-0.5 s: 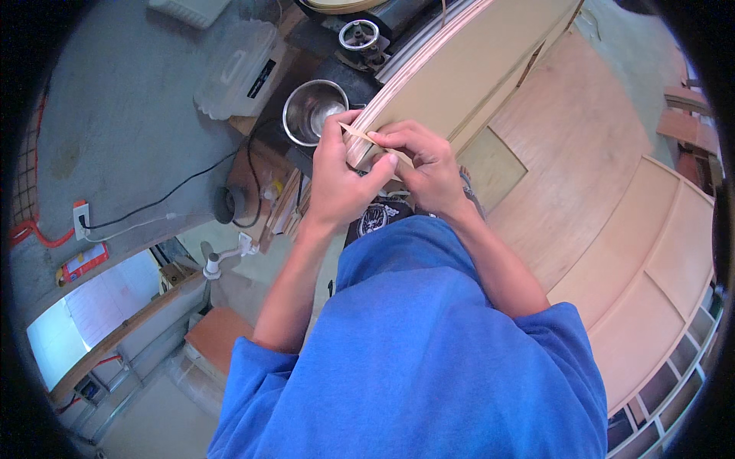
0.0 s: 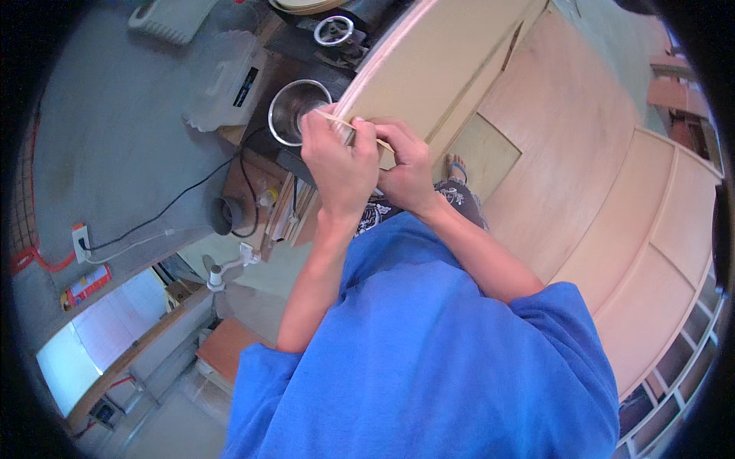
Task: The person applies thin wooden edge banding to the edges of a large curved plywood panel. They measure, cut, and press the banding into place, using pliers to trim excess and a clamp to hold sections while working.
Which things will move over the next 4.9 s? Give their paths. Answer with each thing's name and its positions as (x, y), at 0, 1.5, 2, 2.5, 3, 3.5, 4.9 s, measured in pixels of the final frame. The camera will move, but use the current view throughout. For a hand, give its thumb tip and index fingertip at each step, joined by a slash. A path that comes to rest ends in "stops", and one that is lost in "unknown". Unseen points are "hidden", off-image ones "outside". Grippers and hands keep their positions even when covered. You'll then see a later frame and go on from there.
thin wooden edge banding strip: (380, 142) (319, 104) (320, 119) (340, 116) (358, 114) (307, 112) (350, 134)
left hand: (359, 119)/(340, 110) (380, 125)/(376, 124) (408, 141)/(404, 139) (392, 144)/(391, 141) (390, 135)/(386, 126) (398, 157)/(398, 147) (411, 161)/(412, 149)
right hand: (356, 157)/(362, 131) (408, 148)/(406, 153) (409, 149)/(398, 146) (398, 153)/(390, 150) (402, 146)/(393, 148) (408, 135)/(397, 131) (451, 122)/(442, 122)

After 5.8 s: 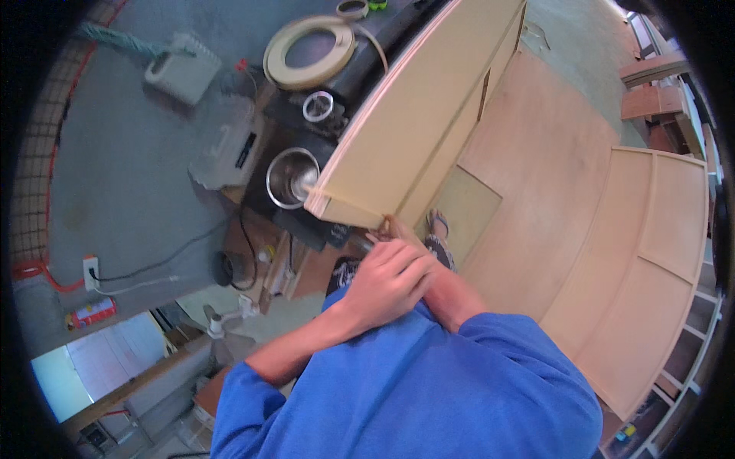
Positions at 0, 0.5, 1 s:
thin wooden edge banding strip: (345, 203) (357, 190) (338, 199)
left hand: (421, 284)/(421, 270) (358, 191)/(312, 174) (333, 191)/(308, 192)
right hand: (385, 215)/(377, 217) (366, 194)/(353, 201) (368, 182)/(337, 147)

